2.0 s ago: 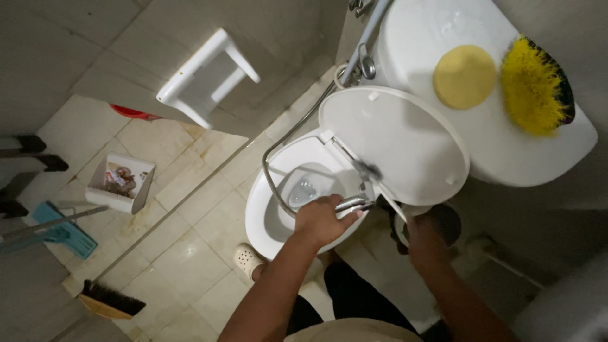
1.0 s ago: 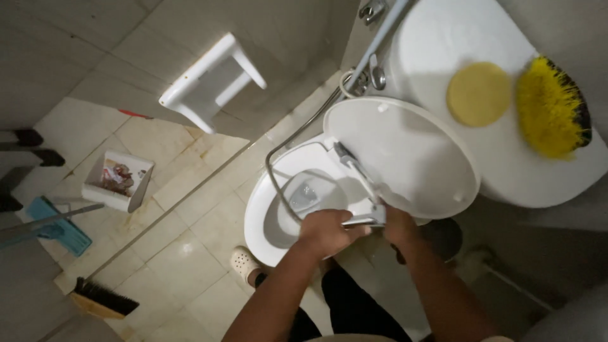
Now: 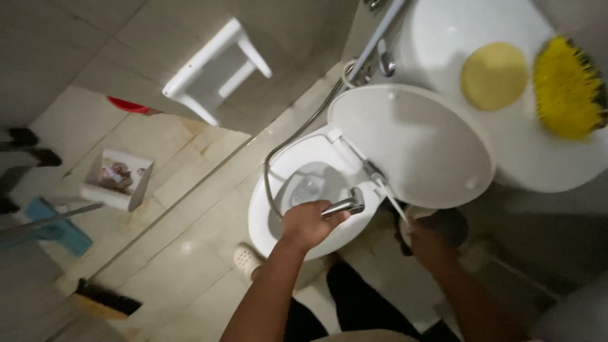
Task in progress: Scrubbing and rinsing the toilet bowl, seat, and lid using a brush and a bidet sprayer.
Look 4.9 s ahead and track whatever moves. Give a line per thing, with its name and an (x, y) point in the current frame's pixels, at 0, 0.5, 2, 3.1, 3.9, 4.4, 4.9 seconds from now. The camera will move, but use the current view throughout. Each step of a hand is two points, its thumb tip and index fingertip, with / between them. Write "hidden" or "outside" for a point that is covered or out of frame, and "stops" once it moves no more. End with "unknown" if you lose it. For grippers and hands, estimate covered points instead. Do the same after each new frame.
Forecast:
chrome bidet sprayer: (343, 204) (308, 219) (259, 291) outside outside outside outside
white-handled toilet brush: (390, 198) (354, 202) (378, 302) outside outside (328, 263) (323, 222)
left hand: (349, 216)/(331, 214) (312, 230)/(297, 221) (258, 314)/(244, 291) outside outside outside/(221, 335) outside
right hand: (407, 241)/(407, 232) (378, 242)/(377, 221) outside/(373, 324) outside outside (315, 278)/(312, 274) (313, 223)/(310, 221)

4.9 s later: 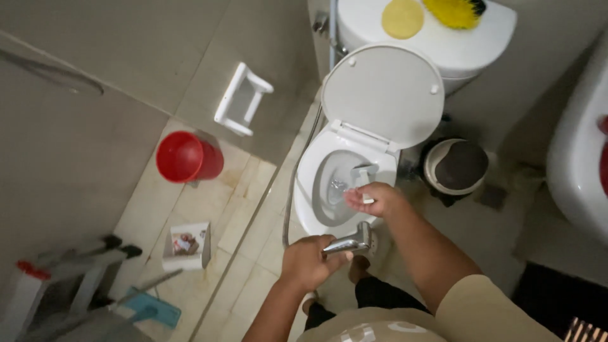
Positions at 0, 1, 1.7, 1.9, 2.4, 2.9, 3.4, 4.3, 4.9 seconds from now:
chrome bidet sprayer: (349, 242) (371, 179) (390, 156) (388, 150) (366, 139) (359, 120) (339, 125) (313, 116) (325, 109)
white-handled toilet brush: (365, 185) (432, 186) (427, 128) (431, 111) (415, 87) (395, 90) (379, 90) (356, 92) (360, 90)
left hand: (350, 257)/(334, 249) (379, 189)/(362, 184) (394, 167)/(376, 161) (393, 163)/(377, 158) (368, 152)/(356, 146) (358, 132)/(351, 134) (338, 132)/(332, 135) (314, 121)/(308, 126) (324, 112)/(321, 122)
right hand: (357, 190)/(355, 190) (442, 208)/(439, 195) (438, 154)/(436, 148) (443, 142)/(437, 141) (434, 109)/(430, 109) (417, 115)/(414, 115) (393, 112)/(391, 115) (369, 115)/(368, 114) (376, 119)/(373, 115)

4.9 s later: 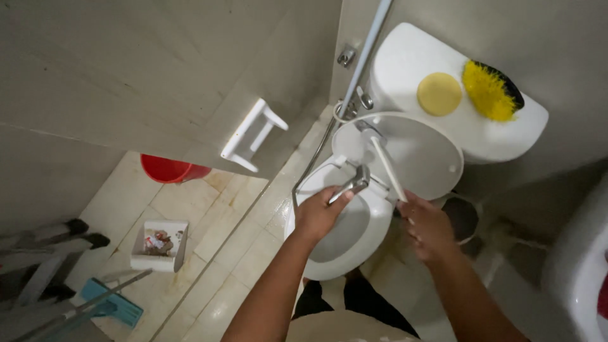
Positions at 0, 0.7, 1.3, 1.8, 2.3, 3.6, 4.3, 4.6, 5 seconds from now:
chrome bidet sprayer: (351, 184) (364, 191) (375, 209) (404, 206) (428, 201) (374, 211) (389, 231) (393, 231) (382, 219)
white-handled toilet brush: (388, 165) (396, 180) (397, 191) (411, 186) (445, 187) (439, 191) (439, 215) (413, 206) (403, 205)
left hand: (352, 194)/(342, 191) (365, 199)/(352, 197) (379, 218)/(366, 211) (407, 215)/(392, 207) (429, 214)/(411, 201) (375, 224)/(364, 213) (394, 240)/(380, 226) (396, 241)/(382, 229) (386, 224)/(371, 216)
right hand: (398, 203)/(395, 193) (431, 204)/(427, 205) (444, 215)/(441, 220) (439, 210)/(438, 212) (466, 217)/(460, 215) (460, 231)/(456, 232) (452, 246)/(445, 237) (426, 223)/(420, 224) (412, 218)/(412, 217)

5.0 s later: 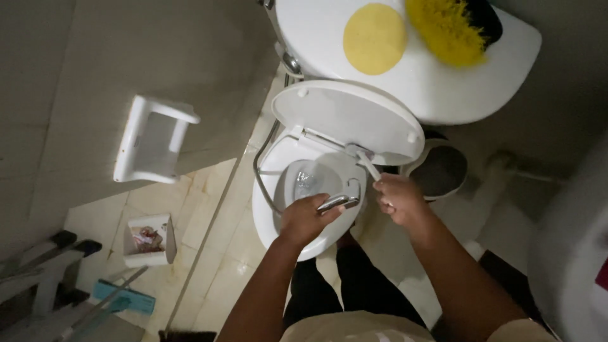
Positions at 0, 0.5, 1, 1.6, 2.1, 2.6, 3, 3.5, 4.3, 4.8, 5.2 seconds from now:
chrome bidet sprayer: (340, 199) (334, 191) (345, 198) (345, 219) (343, 229) (347, 223) (336, 217) (328, 221) (295, 200) (317, 199) (323, 201)
white-handled toilet brush: (371, 169) (356, 155) (407, 177) (391, 167) (390, 177) (381, 179) (389, 185) (378, 193) (320, 164) (360, 179) (372, 187)
left hand: (342, 206)/(329, 196) (339, 201)/(325, 191) (350, 212)/(334, 198) (349, 230)/(335, 211) (345, 247)/(332, 228) (347, 239)/(333, 218) (337, 231)/(324, 214) (330, 234)/(315, 218) (299, 213)/(285, 204) (319, 212)/(307, 204) (327, 211)/(317, 209)
right hand: (382, 181)/(383, 180) (367, 169)/(369, 169) (430, 196)/(422, 193) (411, 186)/(408, 183) (408, 195)/(405, 200) (392, 200)/(389, 199) (402, 199)/(399, 199) (388, 224)/(386, 217) (340, 192)/(338, 181) (361, 200)/(356, 194) (396, 222)/(397, 204)

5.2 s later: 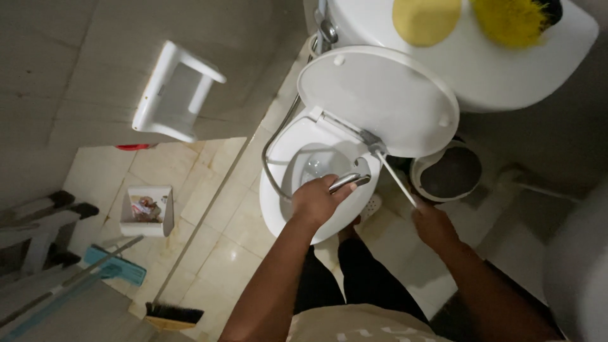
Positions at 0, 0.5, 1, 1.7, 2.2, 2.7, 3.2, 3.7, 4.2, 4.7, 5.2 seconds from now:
chrome bidet sprayer: (351, 178) (347, 183) (349, 175) (380, 202) (380, 280) (362, 279) (358, 257) (351, 310) outside (264, 336) (267, 337)
white-handled toilet brush: (393, 175) (378, 157) (372, 151) (422, 164) (458, 199) (466, 237) (479, 263) (451, 219) (344, 203) (300, 206) (336, 202)
left hand: (356, 188)/(341, 185) (352, 188)/(337, 184) (356, 186)/(341, 183) (383, 229)/(358, 207) (387, 333)/(362, 255) (366, 331)/(340, 251) (364, 301)/(339, 243) outside/(331, 285) outside/(286, 325) outside/(251, 315) outside/(258, 312)
right hand: (414, 213)/(417, 196) (396, 177)/(390, 174) (388, 186)/(387, 167) (437, 219)/(435, 195) (463, 273)/(464, 223) (482, 312)/(478, 253) (504, 305)/(494, 275) (446, 226)/(445, 223) (348, 211)/(345, 216) (299, 210)/(297, 212) (342, 198)/(338, 197)

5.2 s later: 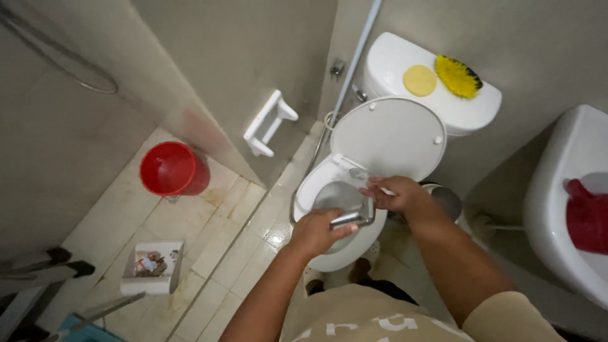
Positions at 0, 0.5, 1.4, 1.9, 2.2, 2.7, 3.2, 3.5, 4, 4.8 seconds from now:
chrome bidet sprayer: (353, 218) (387, 181) (378, 137) (348, 160) (346, 194) (317, 228) (316, 234) (329, 244) (354, 212) (341, 238)
white-handled toilet brush: (372, 183) (443, 190) (436, 185) (412, 209) (419, 227) (378, 238) (360, 243) (361, 243) (385, 229) (370, 231)
white toilet lid: (389, 139) (389, 139) (396, 143) (378, 172) (349, 207) stops
left hand: (356, 230)/(343, 212) (392, 192)/(374, 191) (389, 146)/(365, 138) (354, 170)/(335, 162) (351, 204)/(333, 191) (319, 241)/(306, 224) (316, 250)/(304, 230) (330, 258)/(317, 238) (358, 229)/(341, 211) (343, 251)/(324, 242)
right hand: (377, 179)/(373, 181) (449, 184)/(445, 184) (438, 174)/(444, 159) (417, 212)/(420, 189) (406, 252)/(414, 226) (386, 276)/(388, 251) (365, 271)/(367, 261) (371, 276)/(370, 261) (400, 256)/(394, 244) (373, 262)/(375, 251)

